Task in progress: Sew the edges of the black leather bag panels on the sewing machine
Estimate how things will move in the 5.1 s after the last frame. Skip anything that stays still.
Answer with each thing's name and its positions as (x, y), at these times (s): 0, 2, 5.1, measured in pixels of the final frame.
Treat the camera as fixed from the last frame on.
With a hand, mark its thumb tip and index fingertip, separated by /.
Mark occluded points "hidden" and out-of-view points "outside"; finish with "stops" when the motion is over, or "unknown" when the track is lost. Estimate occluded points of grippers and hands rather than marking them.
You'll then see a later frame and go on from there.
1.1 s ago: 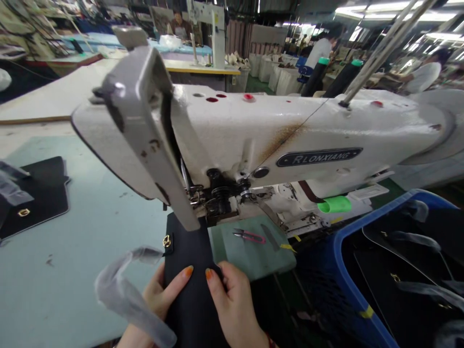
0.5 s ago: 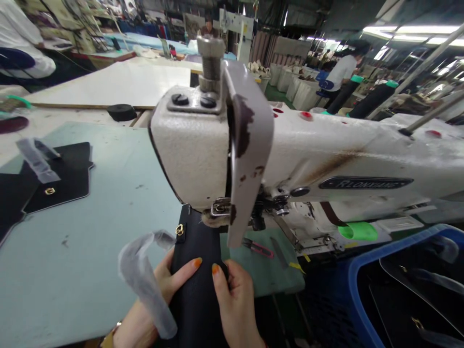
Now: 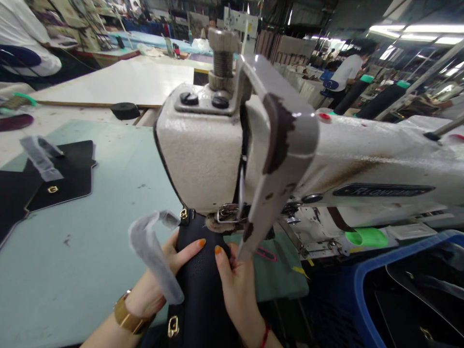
black leather bag panel with gold buckles and plastic-wrapped handle: (201, 280) (183, 251) (199, 263)
left hand: (205, 239)/(202, 224) (206, 220)/(207, 212) (200, 224)/(204, 217)
right hand: (220, 248)/(221, 266) (218, 226)/(212, 246) (313, 259)/(292, 256)

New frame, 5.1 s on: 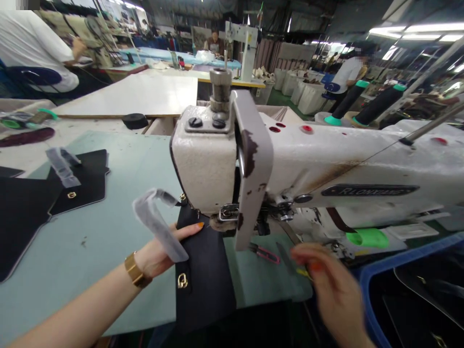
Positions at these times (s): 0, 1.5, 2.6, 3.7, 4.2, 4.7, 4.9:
black leather bag panel with gold buckles and plastic-wrapped handle: (204, 263) (201, 252) (211, 249) (208, 244) (204, 241) (197, 245) (194, 248)
left hand: (204, 226)/(208, 220) (203, 218)/(203, 219) (207, 251)/(204, 237) (209, 231)/(207, 218) unknown
right hand: (311, 258)/(292, 257) (215, 235)/(222, 255) (239, 232)/(243, 248) (232, 233)/(231, 250) (224, 232)/(220, 249) (216, 258)/(213, 272) (218, 258)/(212, 273)

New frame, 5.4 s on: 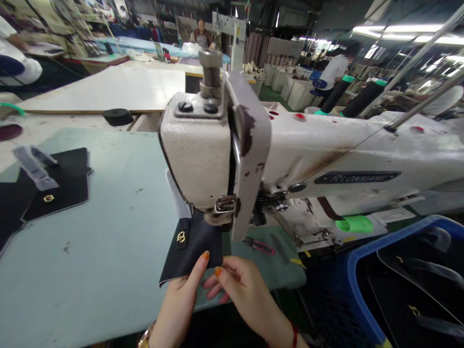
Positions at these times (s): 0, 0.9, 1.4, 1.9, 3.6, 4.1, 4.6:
black leather bag panel with gold buckles and plastic-wrapped handle: (196, 242) (195, 243) (192, 235) (186, 228) (172, 246) (168, 250) (175, 278)
right hand: (213, 266)/(208, 277) (216, 257)/(214, 277) (216, 244)/(216, 262) (217, 234)/(212, 247) (232, 256)/(223, 260) (210, 231)/(213, 250) (218, 237)/(225, 254)

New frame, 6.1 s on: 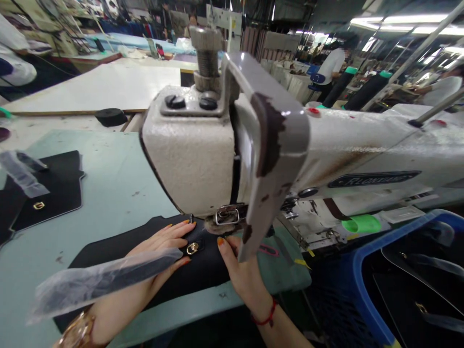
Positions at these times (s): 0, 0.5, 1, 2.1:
black leather bag panel with gold buckles and plastic-wrapped handle: (156, 266) (149, 258) (148, 257) (146, 241)
left hand: (184, 261)/(188, 239) (180, 251)/(191, 237) (178, 245)/(188, 228) (192, 261)/(177, 278)
right hand: (222, 238)/(225, 258) (224, 259)/(224, 278) (222, 254)/(219, 282) (216, 225)/(209, 250)

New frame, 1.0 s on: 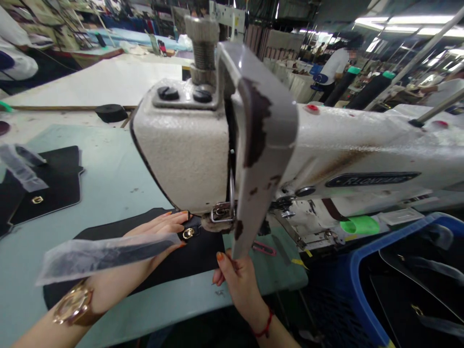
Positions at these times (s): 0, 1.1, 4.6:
black leather bag panel with gold buckles and plastic-wrapped handle: (145, 253) (143, 238) (211, 299)
left hand: (176, 242)/(186, 225) (189, 258)/(173, 275) (211, 221)/(209, 214)
right hand: (219, 252)/(216, 280) (214, 223)/(206, 248) (214, 237)/(224, 255)

